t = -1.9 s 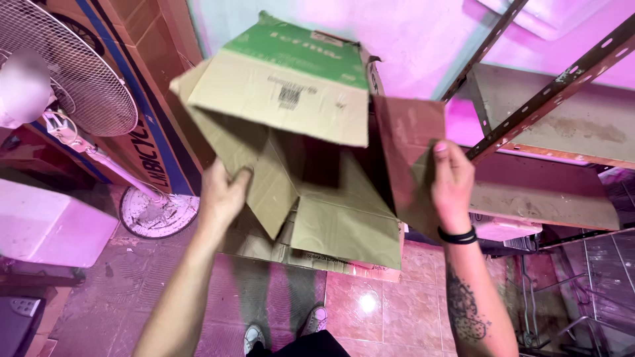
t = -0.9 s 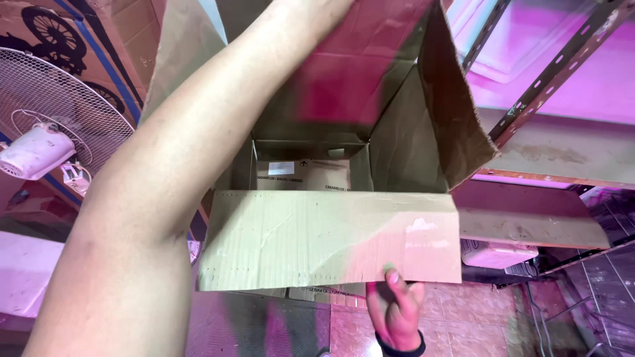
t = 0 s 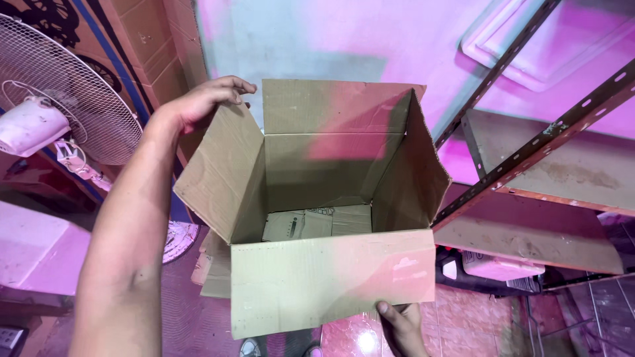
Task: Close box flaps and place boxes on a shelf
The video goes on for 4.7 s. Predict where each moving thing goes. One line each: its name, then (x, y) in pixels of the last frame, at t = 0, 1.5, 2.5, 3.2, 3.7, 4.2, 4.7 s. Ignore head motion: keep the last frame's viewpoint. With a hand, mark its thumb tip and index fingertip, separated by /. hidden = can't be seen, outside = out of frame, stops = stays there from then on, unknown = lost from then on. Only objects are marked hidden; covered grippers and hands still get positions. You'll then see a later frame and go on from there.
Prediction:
green Terma cardboard box: (322, 193) (325, 172) (340, 181) (343, 195) (338, 199) (335, 200) (332, 202)
left hand: (239, 101)/(256, 92) (267, 70)/(302, 75) (255, 82)/(286, 85) (304, 137)/(278, 105) (273, 154)/(262, 157) (366, 195)/(365, 178) (382, 225)/(378, 205)
right hand: (379, 304)/(387, 273) (411, 261)/(402, 229) (419, 231)/(451, 226) (410, 231)/(443, 225) (404, 229)/(441, 222) (404, 230)/(437, 224) (428, 241)/(433, 233)

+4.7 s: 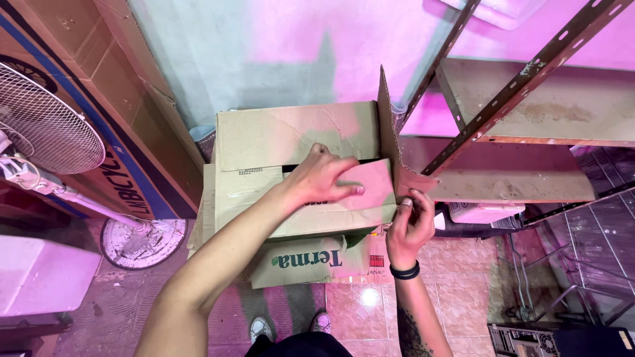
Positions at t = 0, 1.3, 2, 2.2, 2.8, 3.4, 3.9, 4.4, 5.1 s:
green Terma cardboard box: (308, 178) (298, 189) (303, 187) (303, 185) (312, 118) (310, 154) (308, 163) (299, 173) (311, 186)
left hand: (362, 194)/(355, 173) (365, 184)/(352, 189) (239, 159)/(205, 125) (218, 164)/(207, 158) (99, 146)/(140, 83) (210, 196)/(231, 186) (190, 155)/(204, 134) (217, 117)/(216, 76) (232, 62)/(259, 100)
right hand: (409, 202)/(413, 193) (386, 199)/(386, 198) (378, 191)/(394, 165) (379, 188)/(386, 161) (437, 172)/(452, 144) (353, 235)/(366, 215) (385, 214)/(405, 181) (386, 251)/(378, 245) (387, 243)/(382, 238)

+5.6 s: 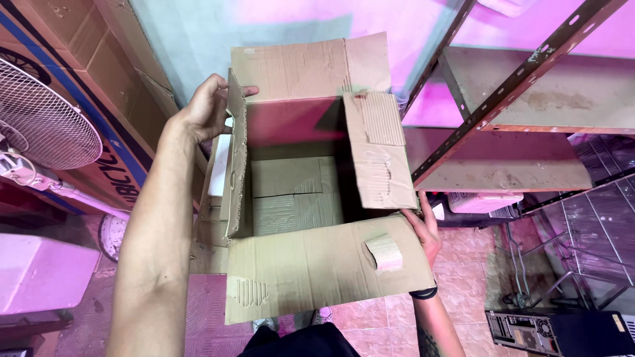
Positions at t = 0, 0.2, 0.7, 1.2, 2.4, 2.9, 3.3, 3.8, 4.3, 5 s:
green Terma cardboard box: (317, 178) (321, 169) (319, 162) (320, 164) (315, 166) (309, 165) (306, 168) (317, 159) (318, 161) (310, 181)
left hand: (226, 83)/(257, 88) (205, 85)/(248, 90) (196, 88)/(243, 90) (206, 87)/(241, 90) (251, 154)/(256, 129) (357, 161)/(336, 145) (369, 172)/(350, 158) (382, 176)/(364, 161) (380, 170)/(357, 150) (378, 191)/(362, 182)
right hand: (398, 223)/(404, 209) (403, 223)/(408, 206) (396, 209)/(421, 192) (393, 208)/(420, 190) (408, 187)/(408, 180) (394, 183)/(393, 183) (399, 167)/(400, 160) (405, 146)/(408, 142) (405, 171)/(395, 159) (391, 197)/(393, 184)

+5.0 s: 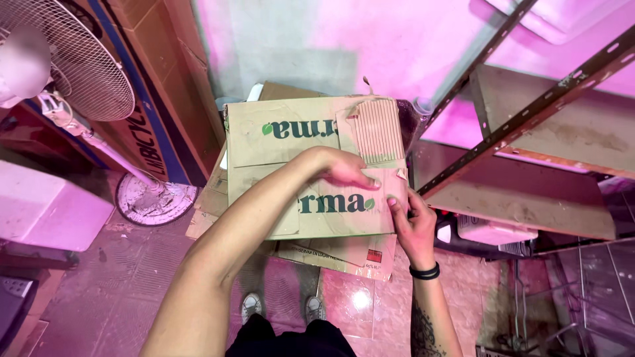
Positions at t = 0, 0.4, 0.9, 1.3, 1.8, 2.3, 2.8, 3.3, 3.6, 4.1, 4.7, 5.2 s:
green Terma cardboard box: (316, 169) (321, 164) (320, 150) (341, 106) (331, 140) (338, 151) (347, 145) (364, 149) (387, 176) (492, 305) (529, 277) (502, 205)
left hand: (380, 190)/(367, 181) (336, 155)/(340, 124) (246, 136)/(240, 120) (244, 147)/(227, 105) (254, 158)/(246, 126) (252, 94)/(265, 77) (244, 104)/(252, 95) (272, 159)/(284, 149) (286, 214)/(297, 199) (399, 339)/(407, 312) (467, 302)/(465, 279) (448, 225)/(445, 215)
right hand: (391, 198)/(396, 186) (398, 197)/(422, 177) (408, 192)/(418, 174) (396, 200)/(421, 182) (392, 206)/(410, 185) (436, 191)/(446, 156) (422, 210)/(438, 209) (383, 243)/(390, 226) (432, 286)/(434, 256) outside outside/(571, 345) (562, 260)/(546, 248)

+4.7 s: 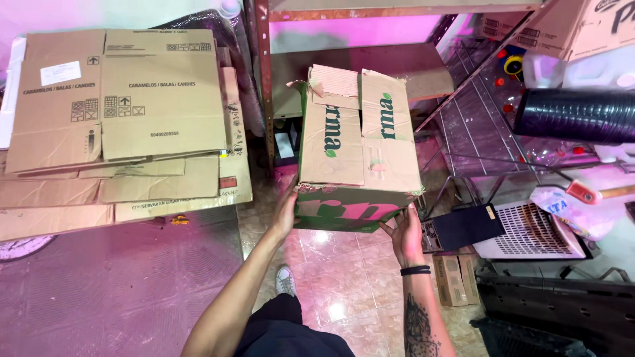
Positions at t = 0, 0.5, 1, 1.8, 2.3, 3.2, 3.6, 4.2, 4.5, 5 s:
green Terma cardboard box: (355, 149) (333, 90) (326, 76) (312, 58) stops
brown candies cardboard box: (117, 97) (117, 97) (117, 97) (117, 97) (117, 97) (117, 97) (112, 94) (63, 65) (62, 46) (28, 9)
left hand: (297, 191)/(299, 172) (281, 130)/(282, 122) (284, 102)/(278, 95) (285, 159)/(279, 164) (261, 317)/(259, 319) outside (102, 264)/(108, 262) (86, 156)/(87, 158) outside outside
right hand: (409, 205)/(404, 193) (387, 125)/(379, 120) (362, 88)/(364, 83) (349, 154)/(349, 148) (358, 243)/(357, 244) (176, 176)/(167, 164) (170, 160)/(160, 140) (136, 120)/(133, 109) (173, 97)/(168, 91) (83, 128)/(93, 120)

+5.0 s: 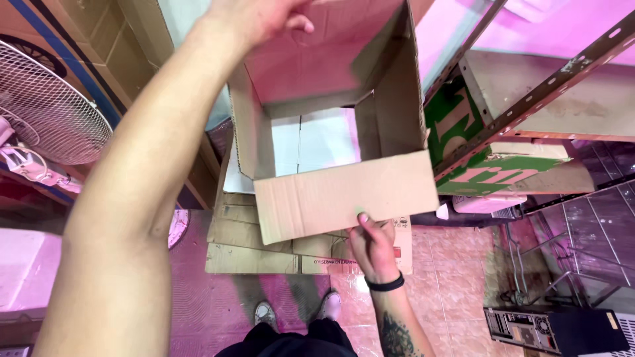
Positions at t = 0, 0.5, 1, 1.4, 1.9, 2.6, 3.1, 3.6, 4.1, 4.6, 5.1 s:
brown candies cardboard box: (335, 114) (318, 158) (317, 164) (309, 140) (327, 142) (318, 143) (328, 147) (332, 144) (328, 153) (323, 153) (320, 152)
left hand: (319, 36)/(303, 18) (311, 72)/(304, 45) (271, 78)/(271, 80) (274, 58)/(271, 67) (278, 66)/(280, 70) (273, 64)/(275, 71) (267, 70)/(276, 72) (275, 66)/(275, 73) (284, 110)/(287, 108) (280, 132)/(291, 123) (376, 165)/(361, 141)
right hand: (358, 217)/(361, 209) (323, 255)/(324, 262) (336, 261)/(346, 254) (402, 210)/(426, 193) (398, 181)/(403, 170) (380, 200)/(390, 173) (408, 187)/(405, 192) (391, 179)/(418, 164) (381, 178)/(414, 162) (419, 181)/(453, 172) (404, 179)/(410, 171)

